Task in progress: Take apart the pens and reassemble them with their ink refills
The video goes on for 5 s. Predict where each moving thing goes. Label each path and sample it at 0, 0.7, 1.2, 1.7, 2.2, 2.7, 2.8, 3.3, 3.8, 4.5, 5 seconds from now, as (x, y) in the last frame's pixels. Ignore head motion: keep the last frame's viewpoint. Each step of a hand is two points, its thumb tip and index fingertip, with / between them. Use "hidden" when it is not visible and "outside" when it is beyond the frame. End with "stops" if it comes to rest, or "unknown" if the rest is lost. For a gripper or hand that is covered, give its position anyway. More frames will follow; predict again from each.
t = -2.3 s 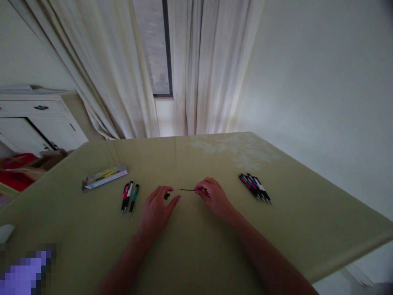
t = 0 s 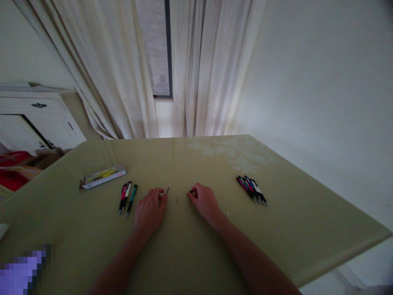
black pen grip section: (192, 193) (192, 198) (192, 198) (192, 198) (192, 198) (192, 198) (192, 198) (192, 196) (191, 194) (171, 194) (175, 197)
thin ink refill: (168, 190) (166, 194) (165, 192) (170, 188) (185, 191) (185, 194) (185, 194) (185, 199) (189, 186) (187, 191) (186, 194)
left hand: (164, 193)/(163, 193) (159, 198)/(158, 204) (158, 199)/(157, 204) (163, 195)/(164, 196) (175, 198)/(175, 195) (174, 196)/(176, 195) (174, 196)/(177, 194) (178, 201)/(183, 200) (189, 216)/(197, 202) (170, 197)/(177, 187) (171, 200)/(181, 193)
right hand: (190, 194)/(192, 194) (210, 175)/(216, 186) (207, 177)/(213, 187) (194, 189)/(195, 187) (192, 191)/(192, 192) (192, 192)/(191, 194) (193, 192)/(191, 194) (187, 198)/(188, 200) (194, 189)/(192, 191) (192, 191)/(191, 193) (191, 193)/(190, 195)

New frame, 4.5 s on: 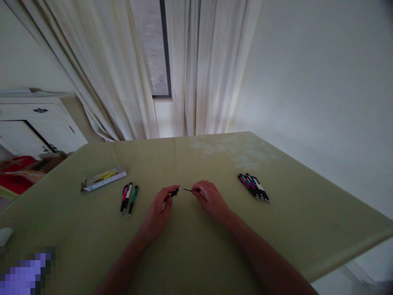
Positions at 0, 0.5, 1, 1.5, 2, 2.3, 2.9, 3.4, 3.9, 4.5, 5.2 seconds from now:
pink pen barrel: hidden hidden (202, 187) (204, 189) (196, 192) (197, 192) (197, 192) (193, 199) stops
black pen grip section: (173, 193) (176, 196) (179, 204) (175, 200) (177, 200) (177, 199) (177, 199) (179, 204) stops
thin ink refill: (188, 190) (187, 193) (187, 201) (181, 194) (183, 196) (182, 195) (183, 195) hidden hidden hidden hidden
left hand: (171, 197)/(178, 187) (172, 200)/(182, 193) (181, 206)/(187, 202) (175, 201)/(181, 195) (176, 202)/(182, 196) (175, 201)/(181, 196) (176, 201)/(182, 196) (181, 204)/(185, 200) (183, 205)/(185, 203) stops
right hand: (193, 190)/(193, 193) (193, 192)/(192, 194) (186, 200)/(187, 199) (201, 191)/(201, 188) (193, 194)/(190, 194) (195, 194)/(191, 193) (194, 193)/(191, 193) (189, 199)/(186, 200) (187, 204)/(188, 201) stops

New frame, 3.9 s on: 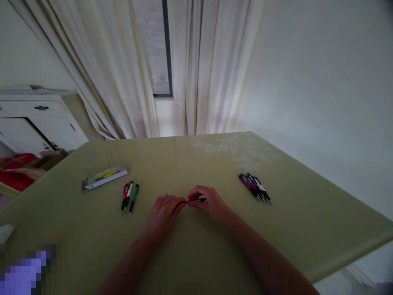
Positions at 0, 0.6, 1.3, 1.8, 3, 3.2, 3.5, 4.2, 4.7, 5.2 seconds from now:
pink pen barrel: (195, 200) (195, 200) (195, 201) (195, 197) (195, 196) (195, 197) (195, 196) (195, 196) (193, 187) (193, 188)
black pen grip section: (181, 204) (180, 205) (180, 206) (183, 198) (184, 197) (184, 197) (184, 198) (183, 196) (183, 192) (183, 192)
left hand: (184, 204)/(186, 203) (185, 205)/(186, 202) (185, 205)/(186, 204) (180, 197)/(183, 197) (179, 197)/(179, 195) stops
right hand: (187, 203)/(189, 200) (187, 203)/(190, 198) (187, 204)/(190, 200) (188, 199)/(189, 197) (189, 196)/(189, 197) (189, 196)/(189, 197) (189, 196)/(189, 197) (189, 196)/(189, 197) (200, 181)/(196, 177) (198, 183)/(195, 175)

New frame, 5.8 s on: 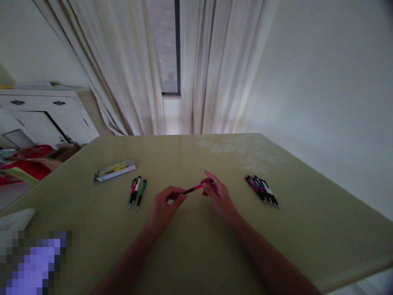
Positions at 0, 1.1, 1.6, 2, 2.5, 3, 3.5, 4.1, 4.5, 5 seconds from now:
pink pen barrel: (198, 187) (199, 189) (229, 178) (249, 183) (276, 190) stops
black pen grip section: (189, 191) (187, 195) (227, 187) (251, 192) (282, 199) stops
teal pen barrel: (142, 189) (142, 189) (142, 189) (150, 184) (190, 194) (199, 190) (197, 196) stops
black pen grip section: (139, 201) (139, 201) (139, 201) (152, 199) (169, 196) (190, 192) (189, 197) (187, 198) (188, 199) (184, 200)
left hand: (185, 195)/(185, 193) (188, 197)/(187, 196) (176, 191)/(177, 188) (151, 190)/(147, 185) (184, 195)/(188, 193) (183, 194)/(184, 193) (184, 199)/(188, 196) (186, 197)/(185, 201) stops
right hand: (203, 183)/(204, 171) (200, 188)/(202, 172) (232, 166)/(226, 164) (269, 171)/(267, 173) (240, 169)/(237, 170) (205, 188)/(206, 196) (201, 194)/(202, 202) (197, 197)/(198, 201) (196, 196)/(198, 200) (196, 196)/(197, 198)

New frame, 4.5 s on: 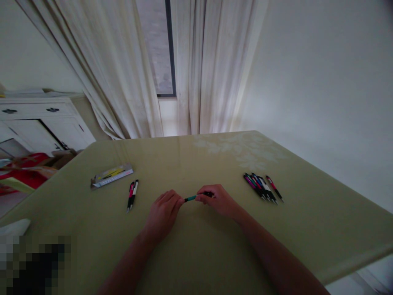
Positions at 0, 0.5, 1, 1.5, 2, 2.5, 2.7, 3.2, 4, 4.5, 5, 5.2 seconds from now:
teal pen barrel: (193, 198) (193, 198) (193, 195) (196, 193) (205, 190) (204, 190) (204, 189) (207, 191) hidden hidden hidden hidden
black pen grip section: (185, 200) (181, 201) (181, 199) (180, 196) (176, 195) (174, 197) (175, 197) (178, 200) (174, 199) (172, 198) (173, 200) (170, 201)
thin ink refill: hidden hidden hidden (186, 194) (182, 193) (183, 194) (184, 194) (189, 195) (191, 192) (189, 186) (190, 202) (188, 200)
left hand: (183, 199)/(182, 202) (185, 200)/(183, 203) (184, 199)/(185, 198) (178, 197)/(183, 196) (175, 196)/(179, 195) (176, 197)/(179, 197) (178, 197)/(180, 196) (184, 198)/(184, 199) (183, 194)/(183, 197) (181, 194)/(184, 191) (180, 196)/(181, 196) (179, 195)/(180, 194)
right hand: (195, 197)/(196, 201) (195, 197)/(196, 199) (195, 196)/(195, 196) (198, 193)/(197, 193) (209, 189)/(204, 189) (209, 189)/(204, 189) (209, 190)/(206, 189) (196, 197)/(197, 192) (194, 189)/(197, 186) (197, 180)/(199, 176) (186, 188)/(187, 184) (187, 188)/(186, 185)

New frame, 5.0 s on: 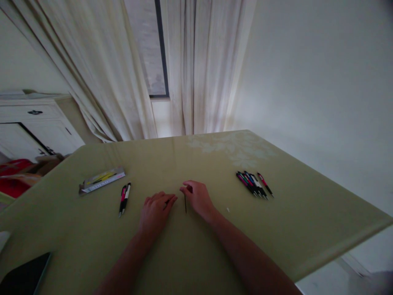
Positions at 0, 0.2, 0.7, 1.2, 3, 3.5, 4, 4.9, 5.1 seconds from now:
black pen grip section: (168, 202) (165, 203) (168, 208) hidden (193, 189) (196, 193) (196, 193) hidden hidden
left hand: (175, 198)/(176, 197) (174, 196)/(175, 196) (180, 202)/(180, 195) (178, 208)/(184, 200) (180, 209)/(189, 202) unknown
right hand: (181, 189)/(182, 185) (181, 188)/(180, 186) (184, 193)/(186, 196) (189, 192)/(190, 195) (197, 189)/(198, 191) (201, 180)/(201, 182) (201, 179)/(200, 182) (185, 199)/(188, 197) (187, 200)/(188, 200)

